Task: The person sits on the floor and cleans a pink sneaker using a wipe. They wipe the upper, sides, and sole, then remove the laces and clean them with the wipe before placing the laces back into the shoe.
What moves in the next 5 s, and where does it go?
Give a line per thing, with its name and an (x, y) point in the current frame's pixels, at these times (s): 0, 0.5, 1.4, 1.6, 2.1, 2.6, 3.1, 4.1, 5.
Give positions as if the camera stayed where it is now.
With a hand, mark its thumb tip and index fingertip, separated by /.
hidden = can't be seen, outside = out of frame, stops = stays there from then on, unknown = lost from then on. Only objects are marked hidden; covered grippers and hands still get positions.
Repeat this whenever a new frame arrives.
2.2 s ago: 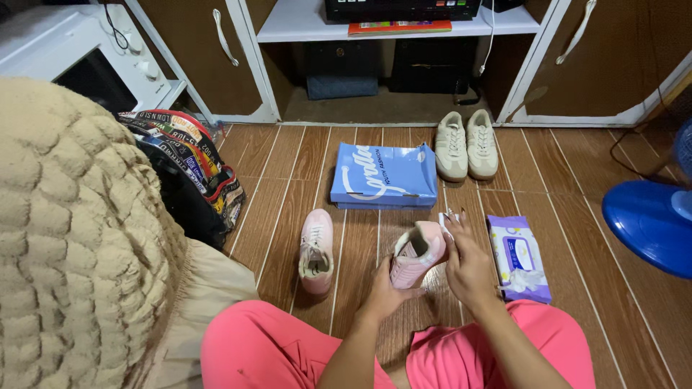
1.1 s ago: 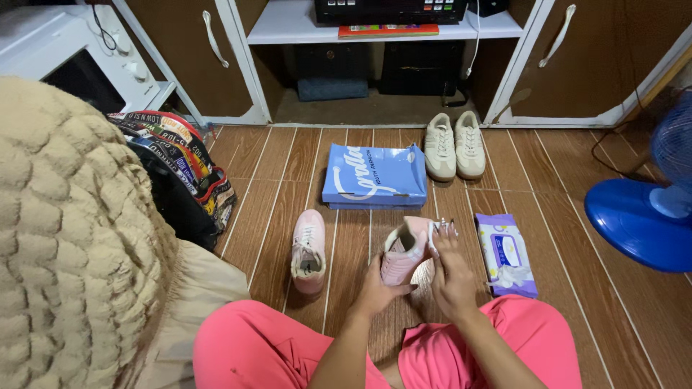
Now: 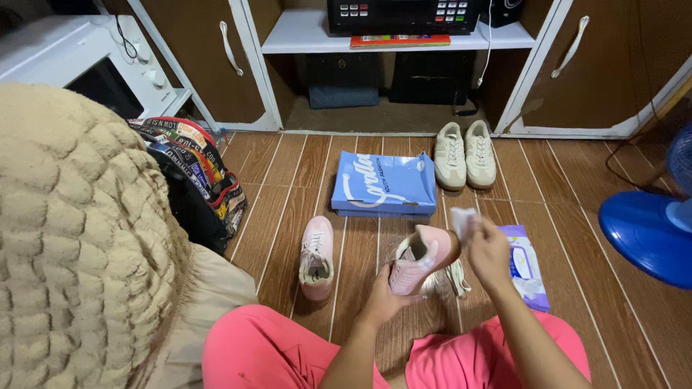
white wet wipe: (463, 221) (437, 225) (442, 241) (444, 243) (445, 248) (468, 223) (443, 228) (433, 249) (452, 231)
left hand: (423, 297)/(403, 261) (421, 295)/(400, 259) (421, 297)/(403, 262) (422, 297)/(404, 262) (422, 296)/(406, 261) (419, 295)/(401, 263) (419, 296)/(399, 269) (418, 291)/(404, 263) (423, 300)/(410, 274)
right hand: (473, 218)/(463, 219) (445, 238)/(441, 223) (448, 259)/(443, 241) (450, 264)/(445, 245) (452, 271)/(448, 249) (476, 232)/(468, 224) (453, 238)/(451, 233) (440, 272)/(435, 251) (464, 237)/(455, 236)

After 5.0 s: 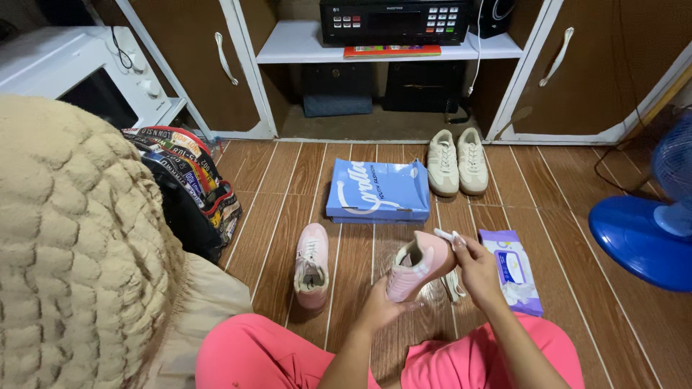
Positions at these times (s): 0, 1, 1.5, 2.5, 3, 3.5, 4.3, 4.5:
pink sneaker without laces: (418, 265) (423, 264) (432, 263) (401, 250) (395, 247) (394, 246) (404, 249) (402, 248)
white wet wipe: (446, 236) (454, 242) (449, 243) (409, 236) (413, 247) (419, 264) (427, 264) (422, 259)
left hand: (418, 305)/(405, 279) (415, 295)/(390, 238) (445, 287)/(428, 233) (408, 259)/(388, 219) (402, 259)/(381, 219) (407, 255)/(377, 220) (413, 258)/(386, 223) (411, 258)/(383, 225)
right hand: (458, 242)/(449, 240) (455, 240)/(450, 251) (456, 236)/(449, 248) (420, 245)/(414, 231) (428, 266)/(416, 244) (435, 286)/(424, 260) (431, 268)/(428, 260) (426, 266)/(421, 252)

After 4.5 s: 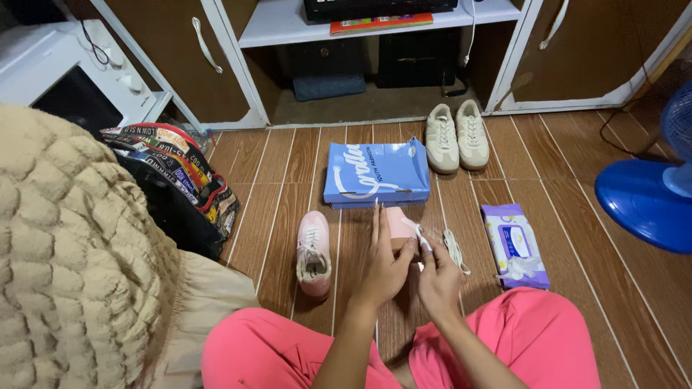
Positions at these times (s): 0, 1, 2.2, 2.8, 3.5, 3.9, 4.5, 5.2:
pink sneaker without laces: (400, 231) (387, 235) (402, 239) (404, 253) stops
white wet wipe: (422, 241) (415, 251) (421, 248) (435, 243) (416, 271) (419, 278) (424, 277) (436, 240)
left hand: (410, 241)/(380, 209) (399, 233)/(366, 206) (418, 257)/(384, 229) (420, 290)/(387, 255) (415, 301)/(386, 253) (414, 296)/(387, 262) (415, 294)/(378, 257) (413, 295)/(379, 261)
right hand: (426, 248)/(421, 234) (424, 282)/(419, 256) (430, 261)/(425, 254) (445, 238)/(442, 236) (416, 273)/(410, 263) (424, 274)/(415, 266) (429, 273)/(419, 266) (438, 238)/(434, 234)

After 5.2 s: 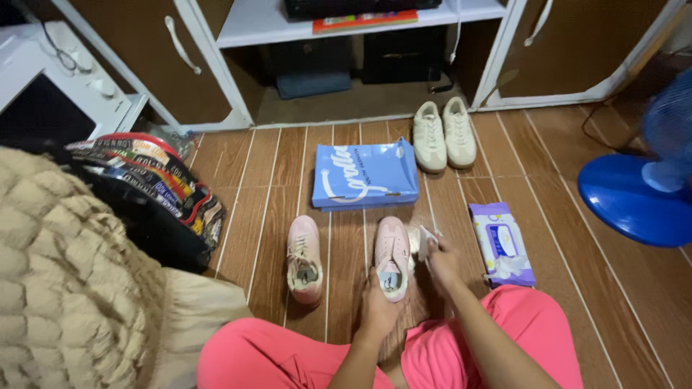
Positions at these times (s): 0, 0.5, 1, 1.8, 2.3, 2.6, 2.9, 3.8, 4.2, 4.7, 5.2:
white wet wipe: (426, 242) (407, 260) (407, 268) (407, 269) (407, 271) (411, 271) (413, 259) (409, 287) (408, 285) (413, 242) (406, 271)
right hand: (428, 240)/(425, 235) (407, 265)/(405, 251) (409, 274)/(407, 260) (410, 277)/(406, 262) (410, 279)/(407, 263) (413, 276)/(408, 263) (414, 263)/(409, 248) (413, 293)/(403, 284) (408, 292)/(398, 289) (420, 253)/(412, 237) (412, 279)/(404, 260)

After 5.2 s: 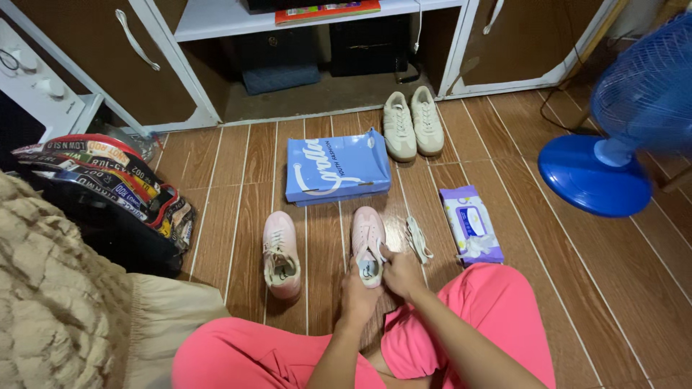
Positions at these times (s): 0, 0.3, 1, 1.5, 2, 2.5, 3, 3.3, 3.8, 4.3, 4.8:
white wet wipe: (382, 257) (385, 263) (383, 278) (394, 236) (385, 263) (397, 277) (437, 239) (448, 231) (444, 232) (439, 235) (408, 238)
white shoelace: (417, 240) (417, 240) (417, 240) (417, 240) (417, 240) (417, 240) (417, 240) (413, 228) (411, 233) (411, 248) (394, 243)
left hand: (379, 285)/(358, 254) (378, 285)/(356, 255) (375, 283)/(351, 254) (384, 289)/(351, 256) (379, 286)/(350, 255) (383, 288)/(351, 255) (406, 268)/(391, 242) (436, 265)/(423, 233) (412, 266)/(420, 244) (408, 249)/(410, 241) (401, 249)/(409, 240)
right hand: (389, 265)/(379, 247) (391, 271)/(384, 255) (389, 288)/(380, 283) (398, 242)/(391, 228) (391, 273)/(384, 258) (407, 282)/(393, 282) (448, 249)/(441, 231) (459, 244)/(457, 225) (453, 245)/(451, 227) (448, 246)/(446, 230) (415, 266)/(406, 237)

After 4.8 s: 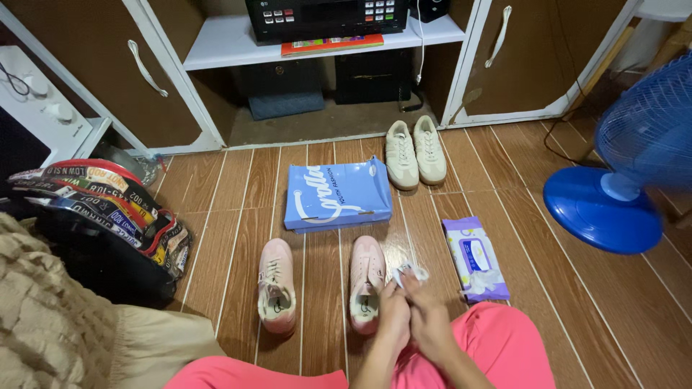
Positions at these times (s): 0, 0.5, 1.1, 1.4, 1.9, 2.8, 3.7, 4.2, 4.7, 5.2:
white wet wipe: (411, 276) (406, 280) (433, 283) (425, 297) (427, 301) (451, 291) (438, 263) (421, 277) (444, 288) (467, 289)
white shoelace: (397, 279) (396, 282) (414, 283) (419, 279) (423, 287) (425, 289) (422, 282) (416, 265) (396, 250) (398, 249)
left hand: (404, 286)/(412, 276) (400, 281)/(411, 276) (398, 279)/(411, 274) (404, 294)/(406, 278) (411, 291)/(411, 284) (401, 290)/(400, 299) (431, 258)/(432, 254) (412, 249)/(407, 245) (350, 222)/(350, 221) (323, 219)/(323, 219)
right hand: (418, 305)/(409, 275) (417, 302)/(409, 280) (443, 292)/(434, 277) (442, 280)/(429, 278) (437, 285)/(432, 277) (462, 272)/(454, 274) (457, 259)/(436, 248) (425, 273)/(418, 260) (441, 280)/(437, 274) (464, 280)/(461, 276)

